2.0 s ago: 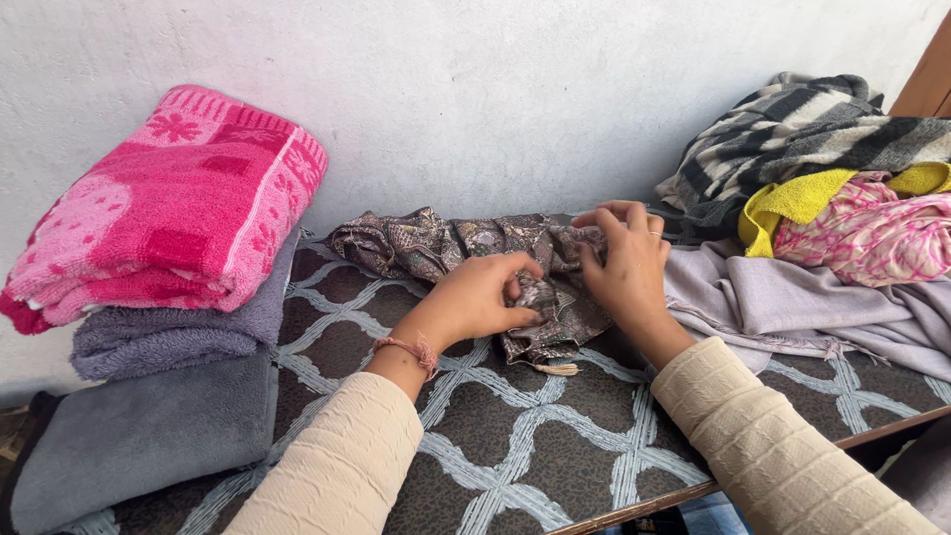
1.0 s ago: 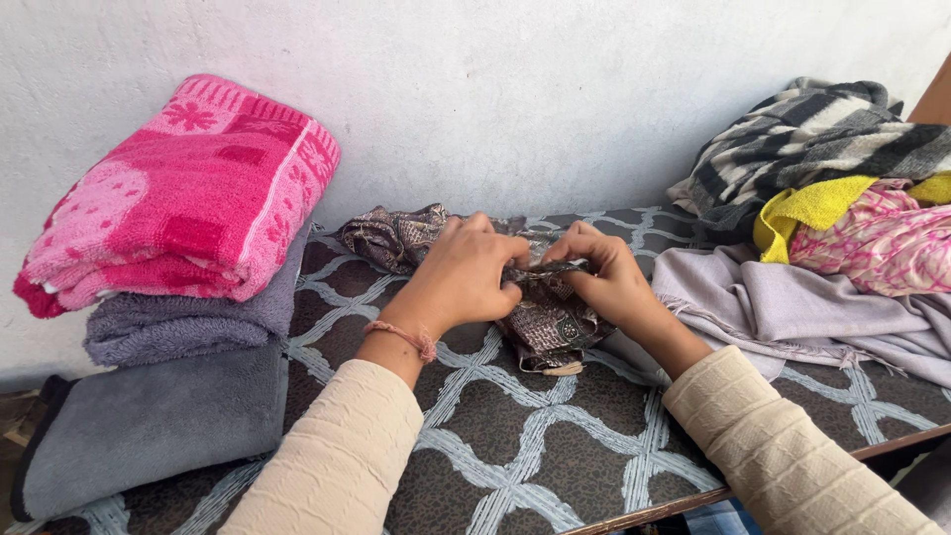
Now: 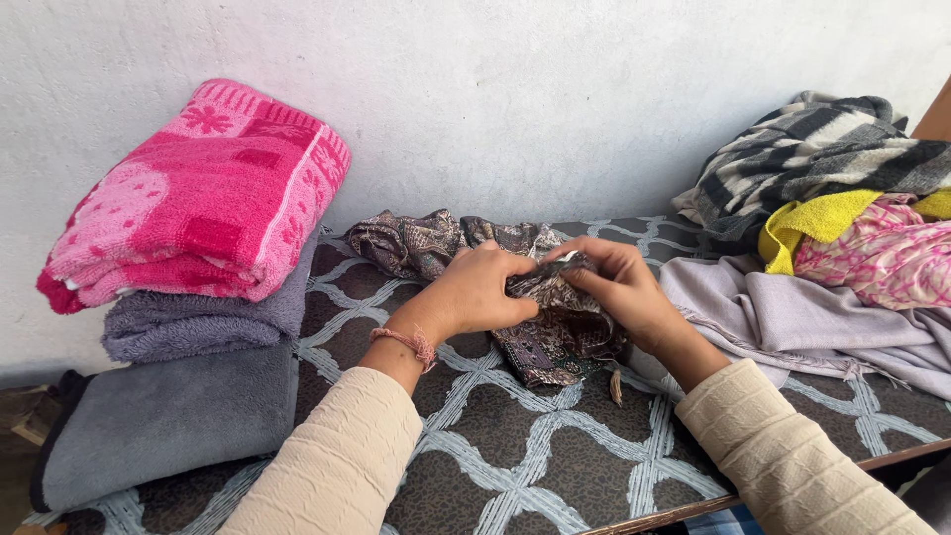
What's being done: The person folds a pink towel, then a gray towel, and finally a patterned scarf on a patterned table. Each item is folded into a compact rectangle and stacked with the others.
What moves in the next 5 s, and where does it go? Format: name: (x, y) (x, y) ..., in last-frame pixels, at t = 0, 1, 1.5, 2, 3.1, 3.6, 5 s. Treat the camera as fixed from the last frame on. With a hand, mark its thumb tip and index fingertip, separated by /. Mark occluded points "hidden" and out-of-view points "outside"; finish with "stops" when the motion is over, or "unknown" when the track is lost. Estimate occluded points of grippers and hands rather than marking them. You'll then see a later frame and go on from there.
dark floral patterned scarf: (520, 282) (532, 272) (535, 279) (546, 282) (522, 274) (536, 280) (535, 282)
left hand: (530, 310)/(533, 273) (536, 255)/(527, 241) (496, 289)/(471, 272) (519, 270)/(515, 257) (480, 252)/(471, 229) (521, 270)/(536, 247) (475, 284)/(523, 234)
right hand: (565, 274)/(548, 262) (571, 264)/(572, 228) (708, 251)/(696, 224) (611, 248)/(601, 244) (655, 233)/(633, 236) (570, 324)/(544, 256) (627, 266)/(607, 249)

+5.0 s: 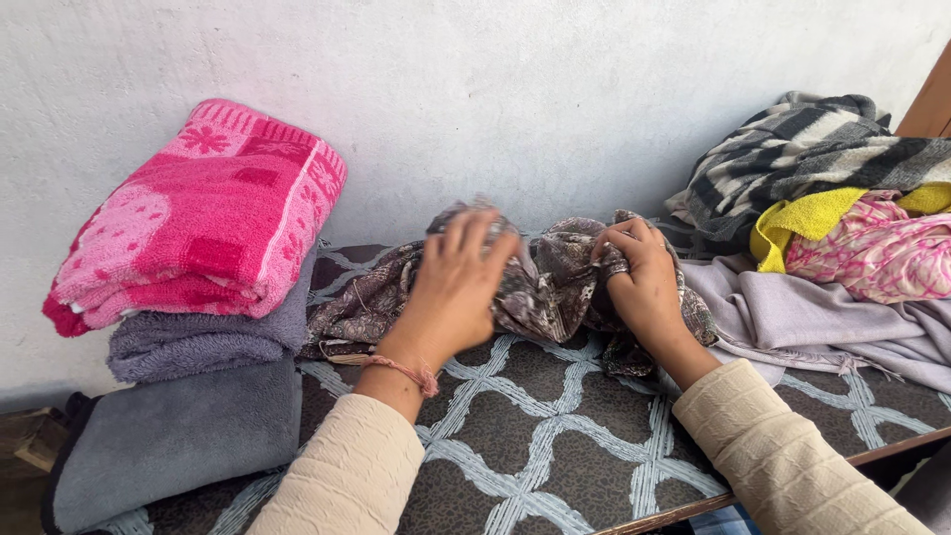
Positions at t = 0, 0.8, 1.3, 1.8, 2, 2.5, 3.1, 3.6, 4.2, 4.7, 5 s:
dark floral patterned scarf: (528, 290) (517, 288) (524, 294) (529, 275) (534, 246) (500, 303) (529, 268) (543, 285) (515, 286) (519, 291) (513, 281)
left hand: (469, 293)/(515, 243) (463, 250)/(471, 253) (491, 299)/(501, 280) (496, 336)/(492, 297) (424, 238)/(414, 200) (430, 331)/(436, 312) (493, 288)/(518, 238) (508, 251)/(526, 212) (401, 227)/(414, 210) (476, 257)/(501, 245) (511, 253)/(516, 217)
right hand: (617, 271)/(597, 255) (613, 278)/(586, 266) (547, 285)/(570, 287) (649, 254)/(645, 223) (703, 253)/(708, 218) (548, 340)/(504, 330) (555, 296)/(558, 238) (567, 255)/(561, 226) (609, 262)/(620, 255) (601, 252)/(606, 249) (589, 234)/(560, 221)

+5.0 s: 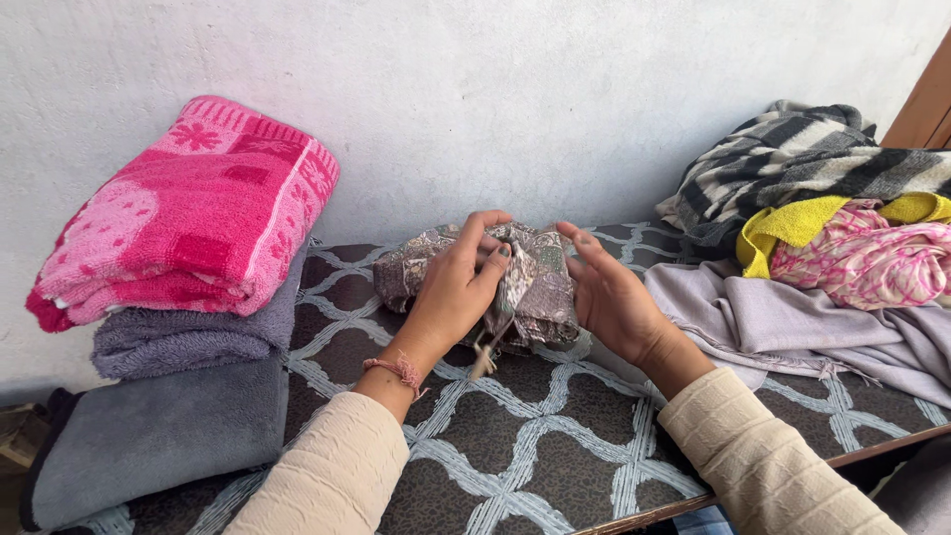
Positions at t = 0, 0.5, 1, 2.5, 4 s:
left hand: (503, 256)/(508, 222) (459, 239)/(449, 209) (507, 271)/(507, 235) (508, 271)/(502, 261) (507, 296)/(520, 270)
right hand: (581, 239)/(553, 226) (557, 282)/(566, 243) (536, 337)/(527, 237) (579, 270)/(558, 249) (542, 282)/(537, 269)

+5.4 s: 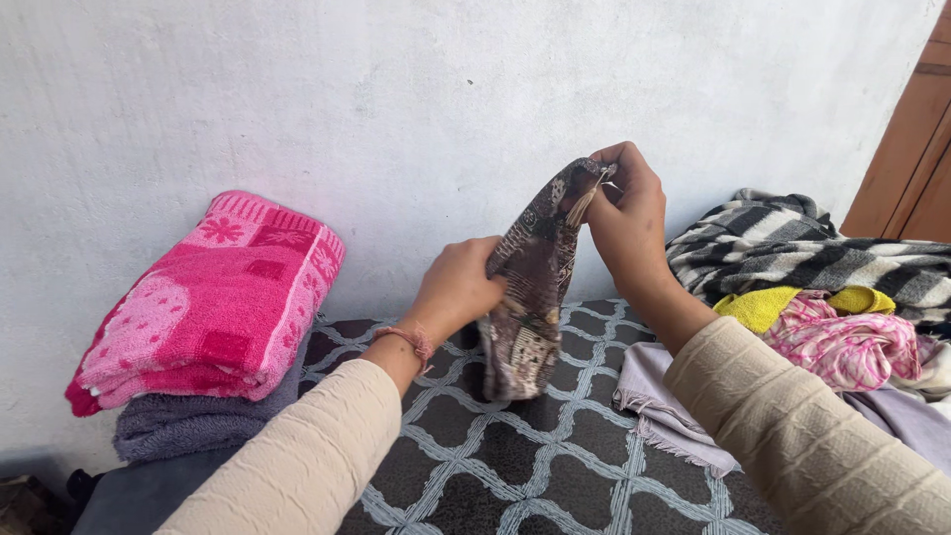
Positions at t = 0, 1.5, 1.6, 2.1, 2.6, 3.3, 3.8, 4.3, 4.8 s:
dark floral patterned scarf: (532, 282) (438, 156) (442, 171) (429, 499) (462, 435) (476, 459) (462, 450) (465, 448) (484, 479)
left hand: (499, 278)/(506, 255) outside (312, 20)/(336, 24) (393, 451)/(412, 435) (406, 342)/(390, 322) (392, 384)/(392, 382) (464, 358)/(459, 334) (461, 371)/(450, 345) (474, 382)/(465, 352)
right hand: (579, 179)/(586, 171) (598, 55)/(594, 33) (601, 72)/(580, 64) (526, 442)/(508, 409) (505, 345)/(525, 335) (568, 380)/(582, 375) (470, 363)/(472, 345) (483, 367)/(477, 341) (542, 401)/(542, 372)

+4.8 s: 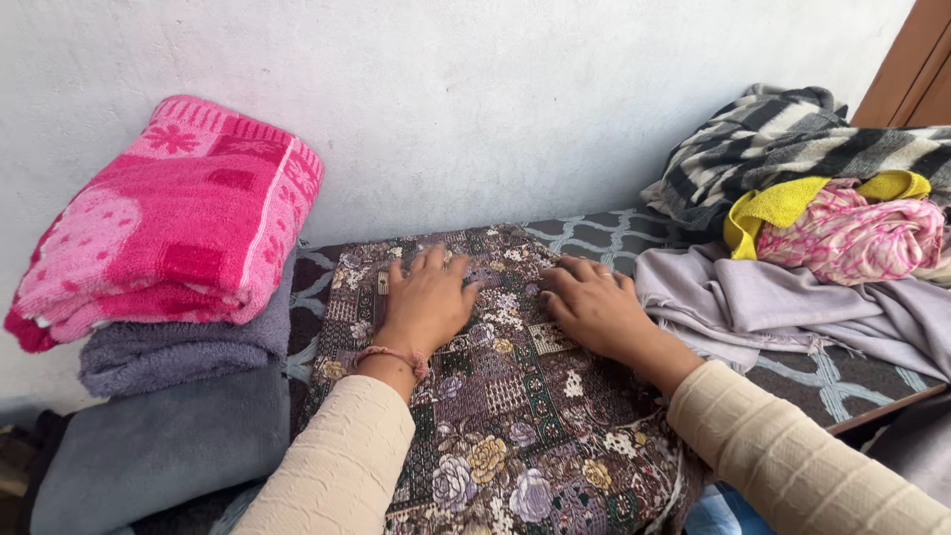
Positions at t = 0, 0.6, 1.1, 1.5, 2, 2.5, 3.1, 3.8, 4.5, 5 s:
dark floral patterned scarf: (493, 374) (481, 373) (482, 373) (478, 378) (472, 356) (483, 358) (485, 369) (483, 364) (483, 370) (489, 381)
left hand: (478, 283)/(466, 255) (472, 290)/(457, 258) (465, 304)/(441, 275) (472, 394)/(441, 344) (464, 274)/(452, 249) (435, 276)/(414, 259) (415, 307)/(409, 294) (441, 289)/(426, 263) (462, 297)/(447, 265) (454, 280)/(443, 250)
right hand: (550, 298)/(548, 270) (519, 300)/(519, 266) (529, 285)/(537, 268) (555, 356)/(573, 330) (477, 277)/(480, 252) (541, 260)/(556, 224) (562, 298)/(563, 296) (500, 281)/(518, 254) (528, 285)/(546, 253) (476, 313)/(463, 267)

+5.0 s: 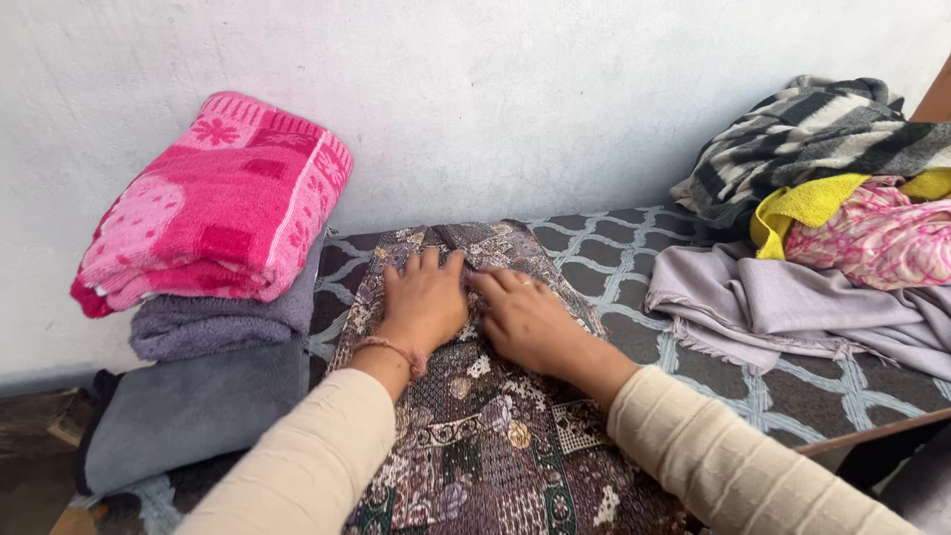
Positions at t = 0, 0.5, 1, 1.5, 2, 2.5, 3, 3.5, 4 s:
dark floral patterned scarf: (493, 383) (506, 371) (502, 367) (505, 367) (518, 370) (520, 370) (510, 365) (509, 368) (487, 374)
left hand: (464, 285)/(455, 255) (459, 289)/(444, 273) (461, 291)/(449, 271) (468, 298)/(457, 276) (476, 298)/(464, 279) (476, 299)/(464, 280) (476, 300)/(464, 275) (501, 408)/(479, 358) (450, 288)/(429, 263)
right hand: (483, 316)/(474, 273) (554, 264)/(540, 232) (557, 271)/(579, 237) (538, 275)/(549, 255) (564, 239)/(555, 250) (554, 262)/(575, 265) (580, 270)/(566, 248) (621, 321)/(610, 303) (525, 286)/(537, 258)

